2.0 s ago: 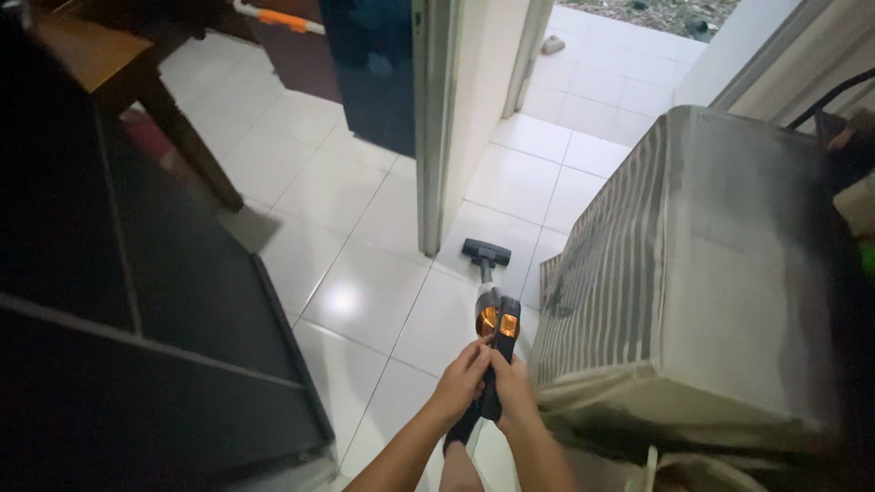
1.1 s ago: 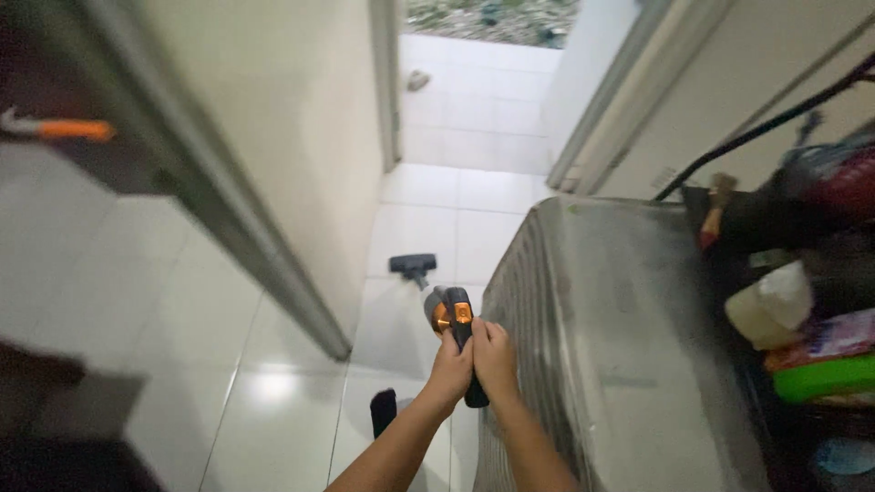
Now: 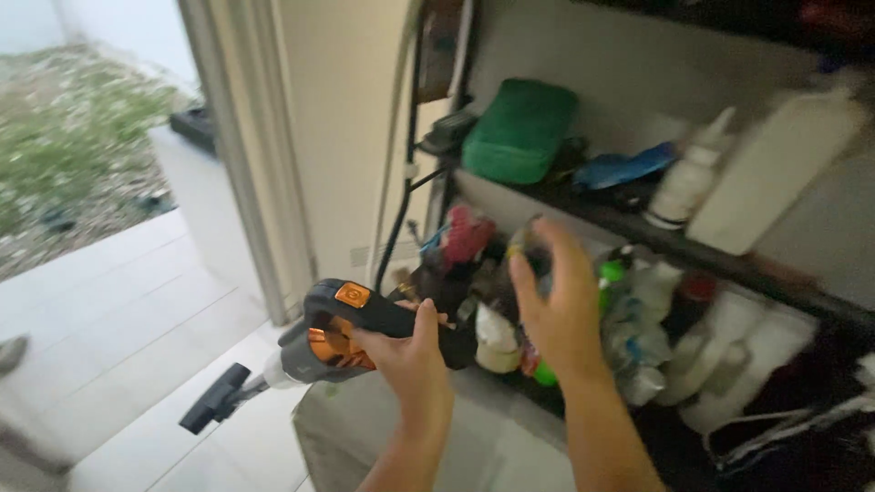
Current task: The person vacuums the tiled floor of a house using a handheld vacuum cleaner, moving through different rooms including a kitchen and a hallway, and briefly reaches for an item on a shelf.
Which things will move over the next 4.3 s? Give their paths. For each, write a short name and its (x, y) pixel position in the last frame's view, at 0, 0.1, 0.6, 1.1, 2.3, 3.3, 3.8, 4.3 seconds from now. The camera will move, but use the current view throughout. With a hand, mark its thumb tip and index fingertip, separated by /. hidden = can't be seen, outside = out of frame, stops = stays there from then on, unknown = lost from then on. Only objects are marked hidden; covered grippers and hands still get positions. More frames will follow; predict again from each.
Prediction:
black and orange stick vacuum cleaner: (321, 348) (351, 317) (413, 243) (365, 254) outside (107, 394) (93, 347) (53, 294)
left hand: (426, 303)/(372, 299) (458, 280)/(412, 279) (526, 232)/(486, 224) (468, 233)/(422, 224) outside/(193, 480) (136, 420)/(133, 403) (106, 371)/(124, 370) (29, 316)/(47, 314)
right hand: (519, 262)/(543, 227) (578, 208)/(615, 173) (645, 108)/(706, 89) (639, 132)/(669, 117) outside (117, 409)/(125, 414) (107, 371)/(115, 368) (64, 314)/(74, 311)

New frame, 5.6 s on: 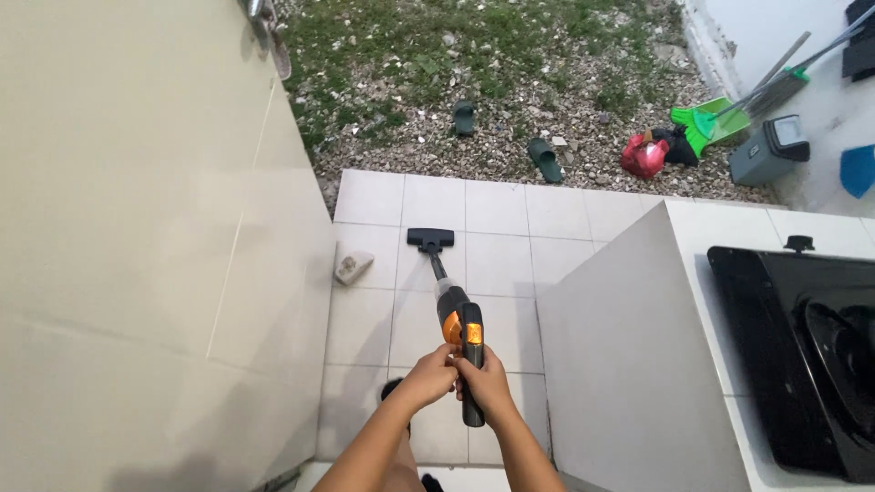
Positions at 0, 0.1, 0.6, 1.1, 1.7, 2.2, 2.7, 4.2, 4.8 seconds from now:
black and orange stick vacuum cleaner: (455, 314) (455, 294) (461, 215) (477, 215) (471, 304) (493, 341) (532, 281) outside outside
left hand: (452, 369)/(457, 349) (451, 347)/(458, 328) (444, 274)/(443, 252) (452, 249)/(460, 251) (454, 302)/(469, 323) (484, 322)/(500, 346) (531, 266)/(549, 270) outside outside
right hand: (455, 358)/(459, 353) (457, 336)/(459, 331) (465, 250)/(472, 252) (478, 244)/(484, 248) (459, 340)/(469, 339) (475, 376)/(483, 374) (525, 291)/(527, 299) outside outside

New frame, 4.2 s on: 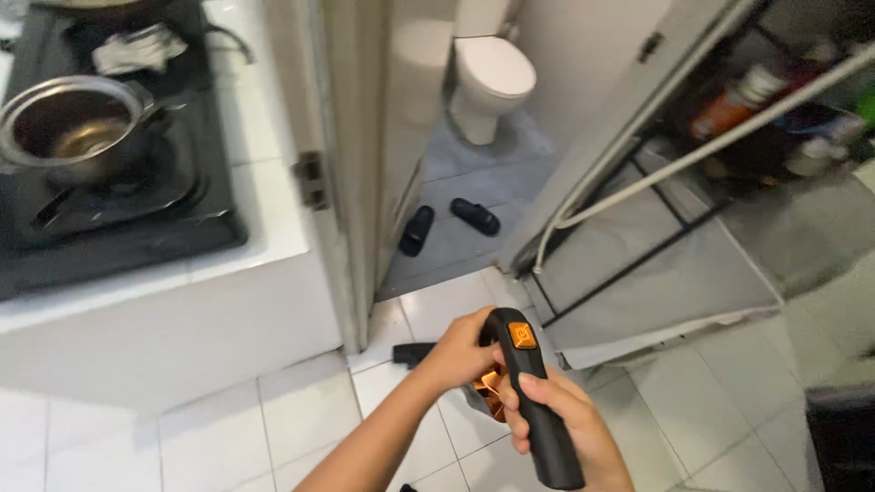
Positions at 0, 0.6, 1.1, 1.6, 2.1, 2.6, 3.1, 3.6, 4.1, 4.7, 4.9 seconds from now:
black and orange stick vacuum cleaner: (489, 380) (481, 367) (461, 352) (370, 469) (325, 468) (391, 440) outside outside outside outside outside
left hand: (506, 345)/(510, 324) (470, 383)/(496, 350) (427, 416)/(440, 367) outside/(390, 441) outside/(346, 437) (328, 447)/(343, 416) (335, 478)/(363, 470) outside/(343, 486) outside outside outside
right hand: (528, 375)/(495, 355) (471, 386)/(465, 380) (449, 384)/(448, 375) outside outside (360, 463)/(361, 468) outside outside outside outside outside

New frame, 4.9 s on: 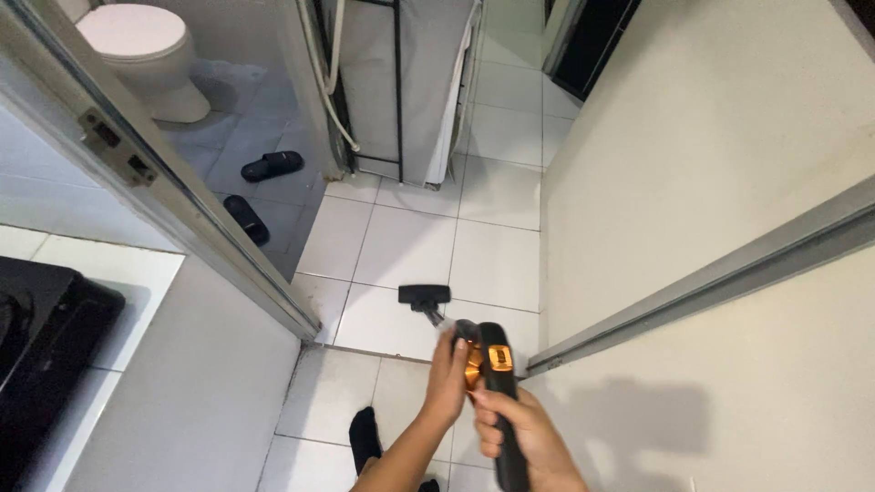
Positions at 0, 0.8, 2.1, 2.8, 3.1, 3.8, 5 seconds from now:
black and orange stick vacuum cleaner: (473, 355) (542, 357) (540, 155) (547, 71) (543, 45) outside outside
left hand: (457, 340)/(450, 325) (540, 381)/(535, 333) (547, 188)/(543, 166) (549, 96)/(545, 76) (544, 68)/(537, 57) outside outside
right hand: (483, 392)/(482, 392) (544, 387)/(536, 385) (553, 157)/(552, 170) (558, 75)/(559, 83) (553, 44)/(552, 53) outside outside

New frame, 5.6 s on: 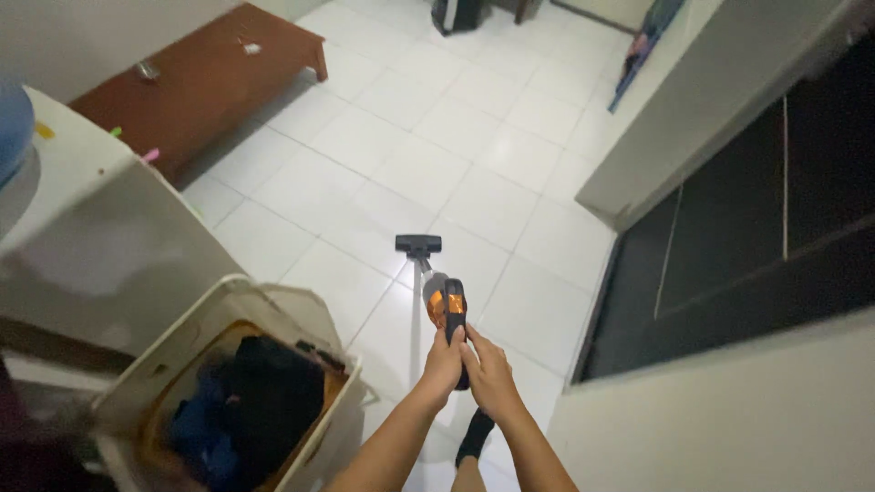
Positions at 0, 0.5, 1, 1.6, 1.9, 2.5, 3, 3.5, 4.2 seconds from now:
black and orange stick vacuum cleaner: (440, 298) (454, 194) (447, 114) (441, 51) (445, 28) outside outside outside outside
left hand: (459, 329)/(459, 324) (472, 211)/(471, 222) (460, 128)/(463, 146) (450, 63)/(451, 81) (454, 35)/(456, 53) outside/(467, 14) outside outside outside
right hand: (463, 345)/(468, 324) (492, 223)/(495, 208) (488, 152)/(490, 144) (482, 79)/(483, 76) (484, 44)/(485, 43) (487, 1)/(486, 3) outside outside outside

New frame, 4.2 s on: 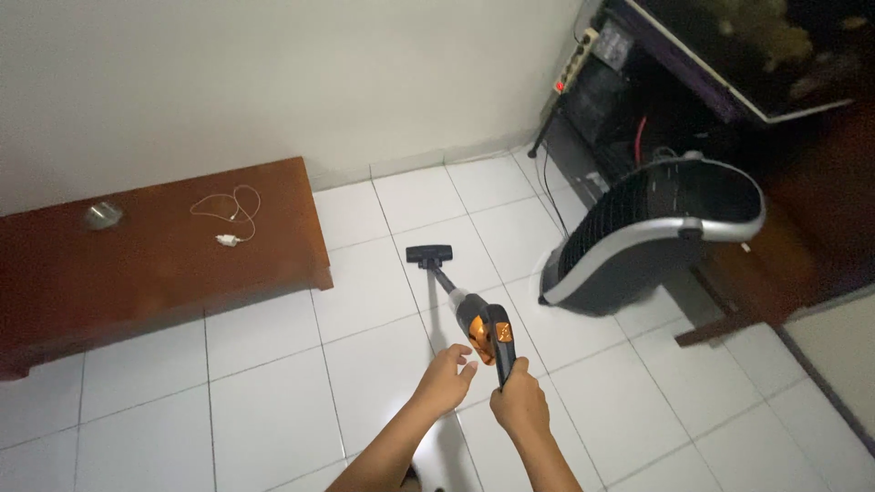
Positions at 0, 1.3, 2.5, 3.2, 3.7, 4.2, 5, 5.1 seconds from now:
black and orange stick vacuum cleaner: (477, 323) (488, 183) (458, 174) (409, 191) (475, 185) (424, 216) (301, 261) (288, 264)
left hand: (474, 363)/(468, 352) (478, 176)/(462, 178) (473, 220)/(444, 208) (430, 282)/(401, 281) (486, 191)/(451, 174) (429, 204)/(403, 198) (338, 269)/(301, 261) (327, 270)/(290, 267)
right hand: (506, 393)/(516, 376) (536, 194)/(535, 184) (507, 179)/(502, 169) (453, 206)/(452, 191) (531, 176)/(518, 169) (484, 214)/(475, 201) (354, 267)/(349, 252) (353, 269)/(346, 257)

